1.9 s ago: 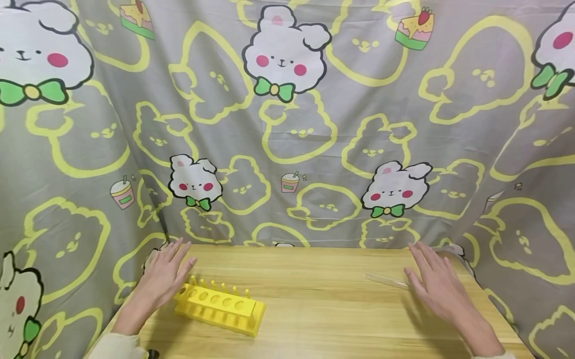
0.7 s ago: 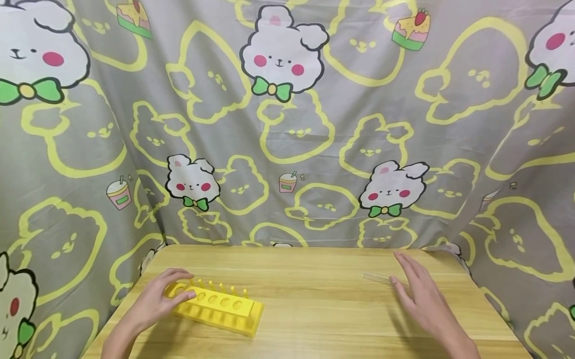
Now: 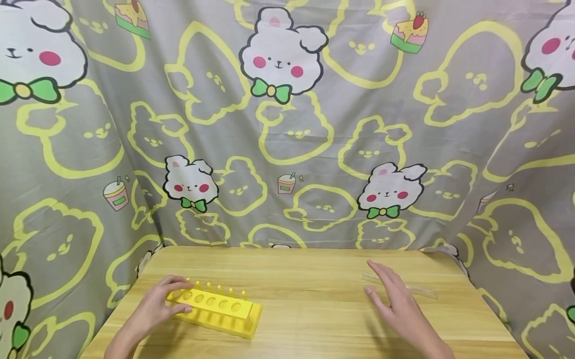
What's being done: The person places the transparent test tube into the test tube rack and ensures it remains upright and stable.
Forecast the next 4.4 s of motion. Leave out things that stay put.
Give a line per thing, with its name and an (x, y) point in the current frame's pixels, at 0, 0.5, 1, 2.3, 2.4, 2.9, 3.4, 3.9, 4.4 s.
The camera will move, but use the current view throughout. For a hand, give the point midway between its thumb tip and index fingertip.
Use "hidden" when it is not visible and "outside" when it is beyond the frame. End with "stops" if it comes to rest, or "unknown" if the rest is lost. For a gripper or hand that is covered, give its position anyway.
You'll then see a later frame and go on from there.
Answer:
right hand: (369, 276) (345, 277) (319, 283) (264, 300) (261, 300) (243, 303) (231, 307) stops

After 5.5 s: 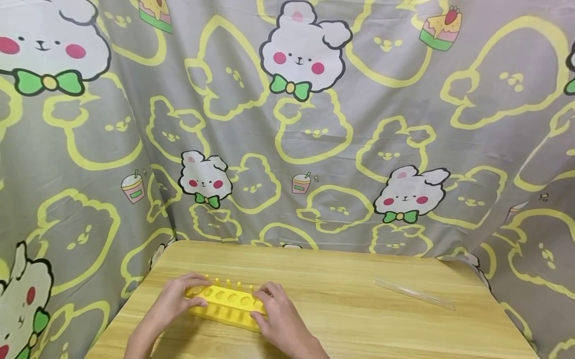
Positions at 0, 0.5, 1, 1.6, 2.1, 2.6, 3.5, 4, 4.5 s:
yellow test tube rack: (228, 304) (237, 304) (246, 303) (258, 301) (269, 299) (280, 296) (300, 291) (307, 290) (309, 288)
left hand: (208, 297) (217, 297) (228, 297) (240, 295) (248, 295) (259, 291) (279, 286) (285, 283) (287, 281)
right hand: (250, 308) (260, 307) (272, 304) (284, 300) (296, 297) (307, 295) (327, 289) (334, 287) (336, 286)

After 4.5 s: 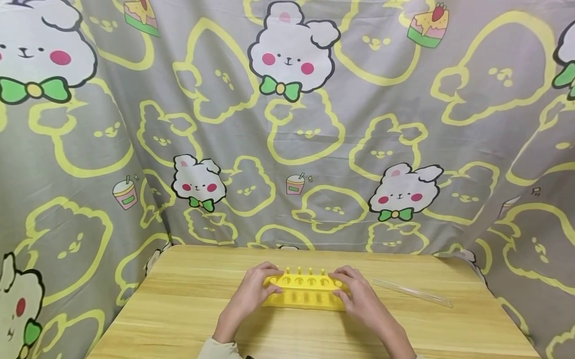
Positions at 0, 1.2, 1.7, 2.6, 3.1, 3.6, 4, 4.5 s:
right hand: (333, 287) (348, 276) (367, 273) (389, 281) (398, 286) (402, 288) stops

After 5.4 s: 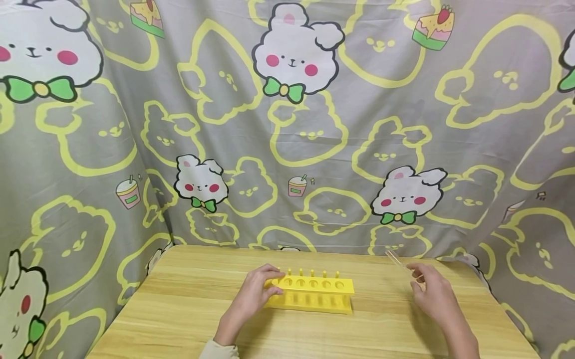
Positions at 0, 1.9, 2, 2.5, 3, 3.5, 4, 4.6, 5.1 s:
transparent test tube: (412, 276) (409, 263) (409, 263) (404, 260) (398, 258) (390, 257) (382, 257) (372, 257) (360, 256)
right hand: (413, 277) (412, 257) (411, 257) (406, 254) (400, 253) (393, 253) (384, 254) (373, 253) (362, 251)

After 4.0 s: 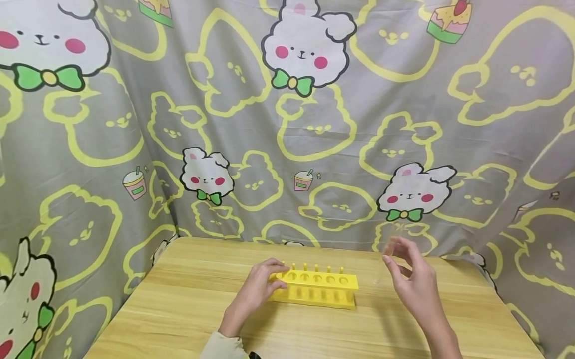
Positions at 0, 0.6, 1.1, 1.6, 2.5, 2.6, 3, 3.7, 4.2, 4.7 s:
transparent test tube: (389, 254) (379, 254) (366, 252) (360, 251) (347, 250) (346, 250) (342, 251) (337, 250) (332, 250) (327, 250)
right hand: (390, 251) (379, 249) (368, 248) (362, 247) (348, 247) (346, 247) (343, 247) (337, 247) (333, 248) (327, 249)

